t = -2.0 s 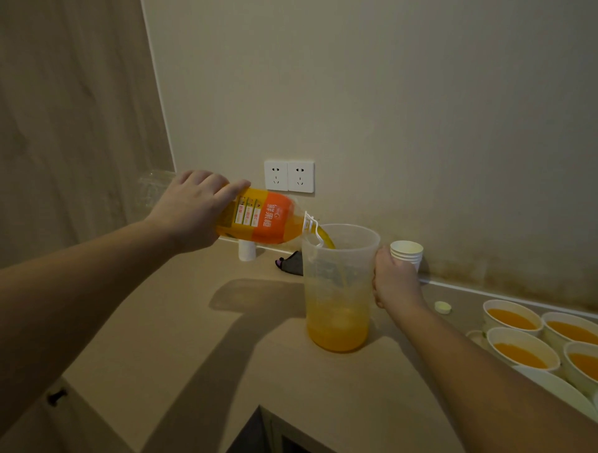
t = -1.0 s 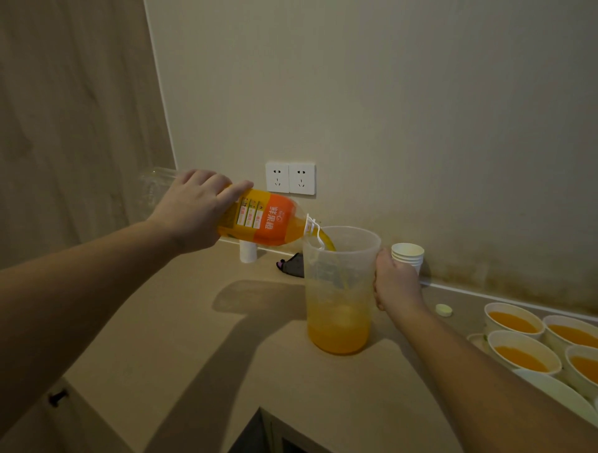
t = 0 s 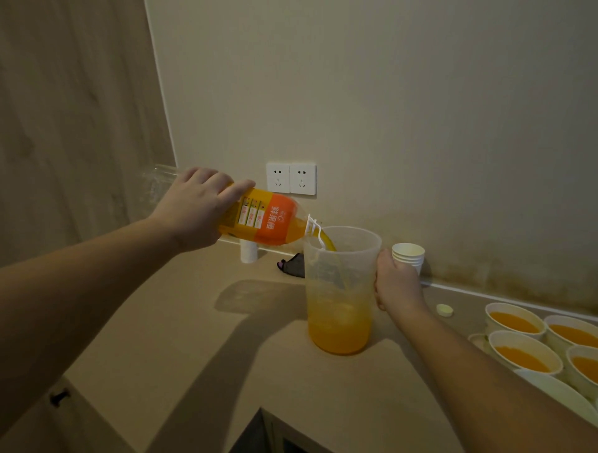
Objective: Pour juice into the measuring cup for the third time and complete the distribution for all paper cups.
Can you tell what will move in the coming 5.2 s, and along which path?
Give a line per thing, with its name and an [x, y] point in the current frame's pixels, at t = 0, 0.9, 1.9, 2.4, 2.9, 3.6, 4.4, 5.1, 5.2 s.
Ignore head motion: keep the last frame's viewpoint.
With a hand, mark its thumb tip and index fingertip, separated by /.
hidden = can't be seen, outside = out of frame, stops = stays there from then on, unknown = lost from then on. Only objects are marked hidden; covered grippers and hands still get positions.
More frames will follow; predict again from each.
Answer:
large orange juice bottle: [230, 208] [231, 207] [231, 208] [228, 231] [247, 264] [259, 263] [269, 265] stops
clear plastic measuring jug: [341, 290] [341, 289] [342, 290] [342, 289] [341, 290] [345, 292] [550, 238] outside outside
left hand: [225, 230]/[247, 178] [226, 229]/[248, 176] [226, 229]/[248, 176] [240, 250]/[236, 197] [262, 277]/[236, 230] [284, 270]/[226, 231] [542, 266]/[526, 170] unknown
right hand: [383, 249]/[373, 279] [383, 249]/[374, 278] [384, 250]/[373, 280] [384, 251]/[373, 278] [383, 250]/[372, 277] [385, 257]/[387, 276] outside unknown

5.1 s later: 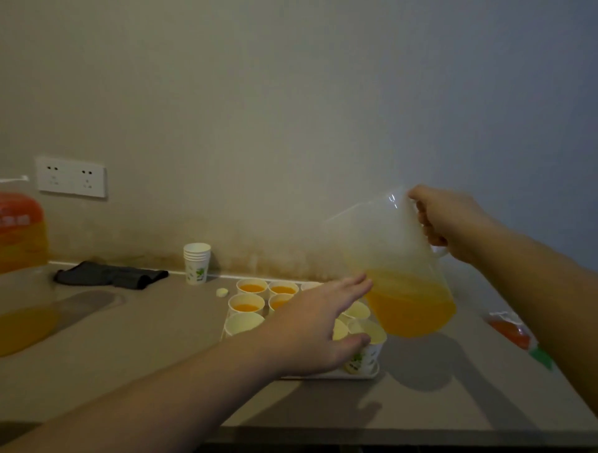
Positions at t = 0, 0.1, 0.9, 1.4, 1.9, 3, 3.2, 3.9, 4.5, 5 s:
clear plastic measuring jug: [392, 266] [400, 274] [419, 308] [433, 310] [426, 305] [431, 304] [431, 303] [430, 303] [425, 304] [434, 305]
left hand: [370, 331]/[376, 269] [386, 349]/[388, 280] [409, 369]/[387, 282] [417, 379]/[398, 290] [414, 381]/[390, 296] [416, 379]/[393, 297] [416, 380]/[394, 297] [413, 380]/[392, 298] [413, 374]/[392, 291] [426, 377]/[407, 289]
right hand: [409, 199]/[417, 211] [412, 209]/[422, 220] [420, 249]/[428, 263] [427, 252]/[435, 266] [417, 254]/[428, 264] [417, 250]/[434, 262] [417, 250]/[433, 262] [414, 249]/[428, 265] [417, 251]/[430, 264] [437, 252]/[444, 268]

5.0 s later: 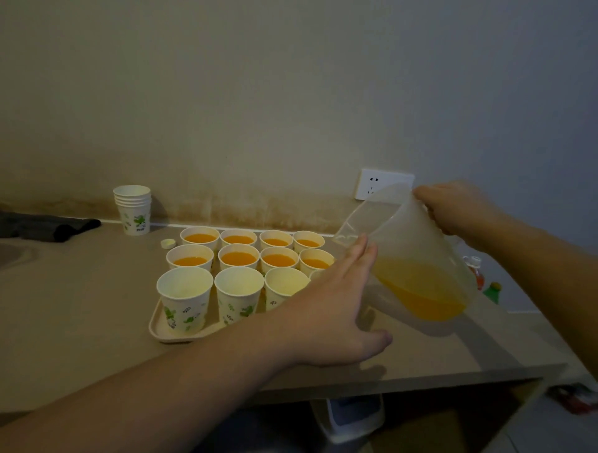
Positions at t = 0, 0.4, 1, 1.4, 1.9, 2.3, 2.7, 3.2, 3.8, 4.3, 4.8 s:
clear plastic measuring jug: [408, 254] [437, 273] [433, 280] [435, 278] [437, 278] [436, 276] [437, 276] [436, 275] [429, 268] [402, 252] [384, 258]
left hand: [395, 336]/[380, 236] [420, 383]/[395, 260] [405, 392]/[378, 270] [405, 389]/[377, 269] [407, 386]/[377, 268] [408, 392]/[377, 271] [407, 390]/[377, 270] [408, 389]/[378, 268] [407, 366]/[382, 251] [389, 345]/[364, 221] [367, 366]/[340, 239]
right hand: [415, 193]/[422, 211] [424, 199]/[437, 221] [410, 202]/[422, 226] [409, 200]/[424, 223] [410, 200]/[427, 223] [407, 200]/[429, 224] [407, 199]/[429, 222] [409, 198]/[431, 220] [417, 193]/[432, 209] [408, 173]/[415, 189] [378, 182]/[393, 200]

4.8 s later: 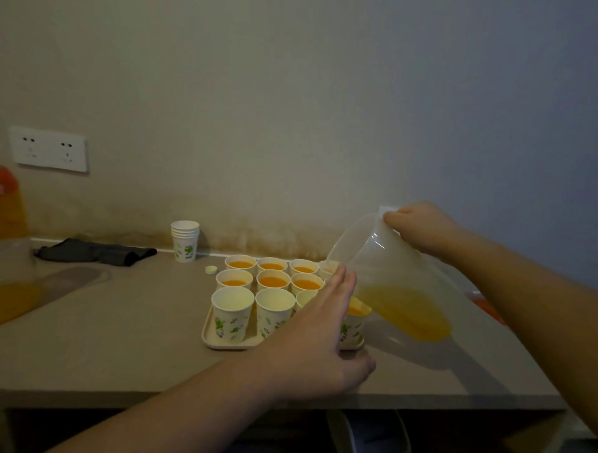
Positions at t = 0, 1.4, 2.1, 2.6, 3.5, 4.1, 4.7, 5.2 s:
left hand: [381, 360]/[359, 261] [378, 381]/[355, 279] stops
right hand: [389, 219]/[402, 233] [375, 221]/[393, 241] [376, 219]/[393, 240] stops

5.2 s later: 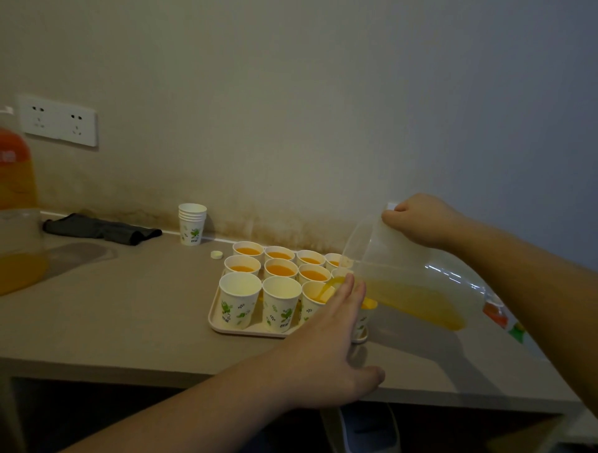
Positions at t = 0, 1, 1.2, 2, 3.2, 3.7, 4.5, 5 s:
clear plastic measuring jug: [410, 275] [410, 274] [409, 273] [408, 274] [375, 260] [371, 263] [364, 264] [362, 265]
left hand: [389, 373]/[367, 272] [388, 373]/[367, 272] [387, 375]/[367, 272] [388, 371]/[368, 268] [356, 347]/[335, 248] [351, 353]/[326, 255] [342, 363]/[318, 264] [340, 363]/[316, 266]
right hand: [388, 211]/[407, 232] [386, 209]/[405, 230] [386, 208]/[406, 229] [391, 210]/[409, 229] [368, 199]/[381, 209] [357, 203]/[372, 215] [342, 203]/[359, 222] [340, 202]/[358, 222]

